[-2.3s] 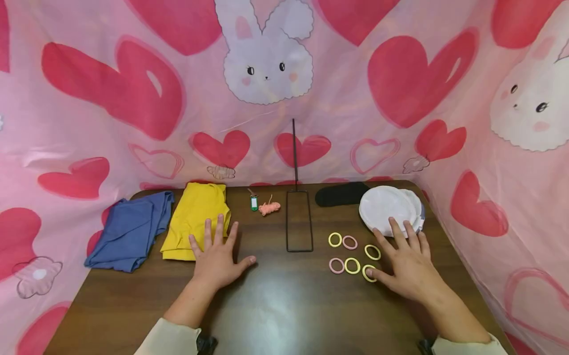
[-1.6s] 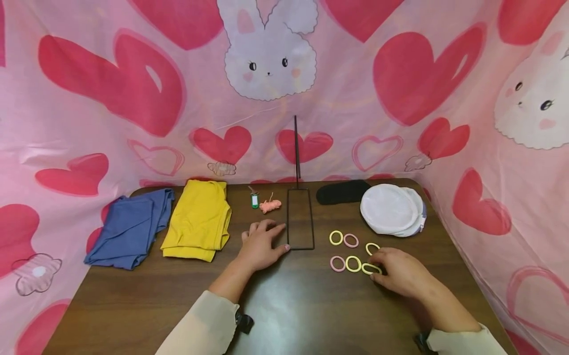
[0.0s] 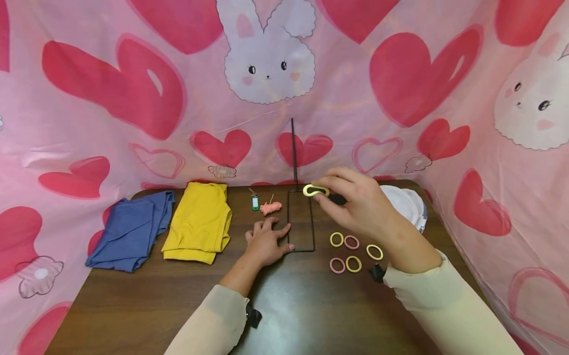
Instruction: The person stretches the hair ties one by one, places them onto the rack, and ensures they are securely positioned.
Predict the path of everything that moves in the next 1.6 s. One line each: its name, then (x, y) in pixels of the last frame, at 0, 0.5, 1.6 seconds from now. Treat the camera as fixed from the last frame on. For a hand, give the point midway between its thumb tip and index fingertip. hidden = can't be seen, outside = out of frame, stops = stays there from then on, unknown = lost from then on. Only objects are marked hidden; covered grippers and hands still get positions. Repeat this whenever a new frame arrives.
yellow hair tie: (315, 190) (303, 179) (299, 128)
right hand: (314, 193) (302, 179) (298, 126)

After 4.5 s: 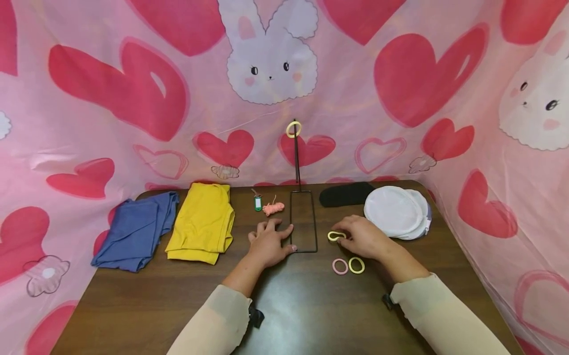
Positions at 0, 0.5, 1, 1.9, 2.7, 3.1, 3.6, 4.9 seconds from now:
yellow hair tie: (337, 236) (328, 214) (314, 190) (302, 176) (300, 142) (297, 132) stops
right hand: (336, 237) (329, 217) (314, 192) (304, 178) (301, 142) (298, 131) (306, 141) (342, 218)

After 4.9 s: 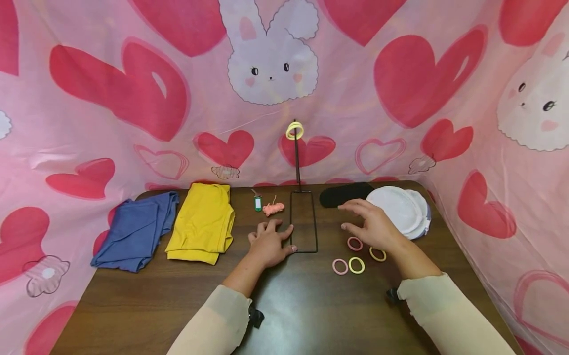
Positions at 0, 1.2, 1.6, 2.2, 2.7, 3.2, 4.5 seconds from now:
pink hair tie: (355, 244) (355, 244) (348, 238) (332, 224) (318, 210) (309, 195) (300, 152)
right hand: (342, 218) (354, 244) (348, 240) (332, 227) (318, 212) (310, 197) (300, 153)

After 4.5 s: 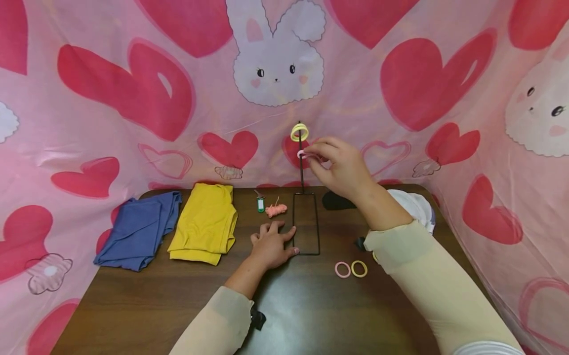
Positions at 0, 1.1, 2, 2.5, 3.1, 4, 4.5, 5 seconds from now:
pink hair tie: (305, 154) (300, 134) stops
yellow hair tie: (381, 257) (381, 257) (381, 257) (381, 257) (381, 257) (381, 257) (378, 253) (364, 242)
right hand: (305, 155) (309, 142) (330, 184) (344, 212) (360, 237) (379, 257) (376, 253) (362, 244)

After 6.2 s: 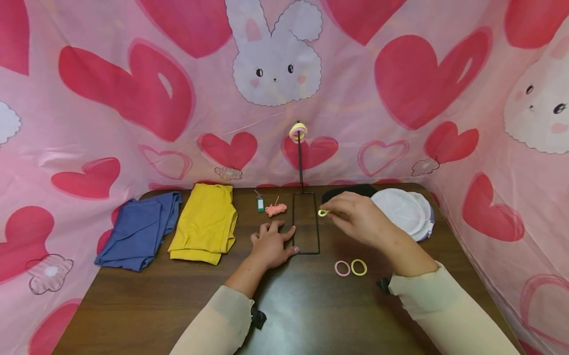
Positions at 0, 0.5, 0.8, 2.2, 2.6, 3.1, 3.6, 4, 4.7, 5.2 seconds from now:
yellow hair tie: (325, 212) (313, 197) (307, 194) (305, 148) (302, 136) stops
right hand: (325, 215) (315, 200) (310, 197) (302, 149) (299, 137) (312, 162) (324, 201) (336, 230) (352, 261) (360, 268)

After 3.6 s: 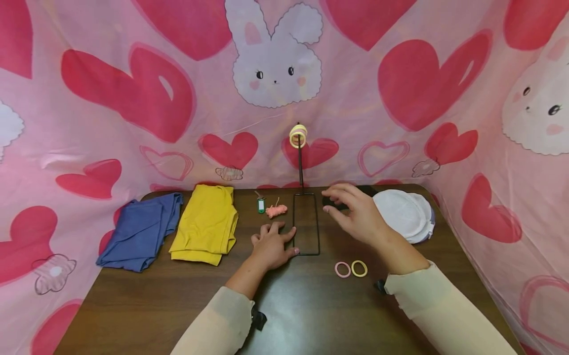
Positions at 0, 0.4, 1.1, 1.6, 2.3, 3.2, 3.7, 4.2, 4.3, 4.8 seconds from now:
yellow hair tie: (359, 268) (359, 268) (359, 268) (359, 268) (354, 256) (335, 227) (320, 206) (309, 190) (307, 188) (305, 180)
right hand: (324, 202) (337, 231) (353, 262) (360, 269) (355, 258) (335, 229) (324, 207) (314, 190) (312, 188) (309, 180)

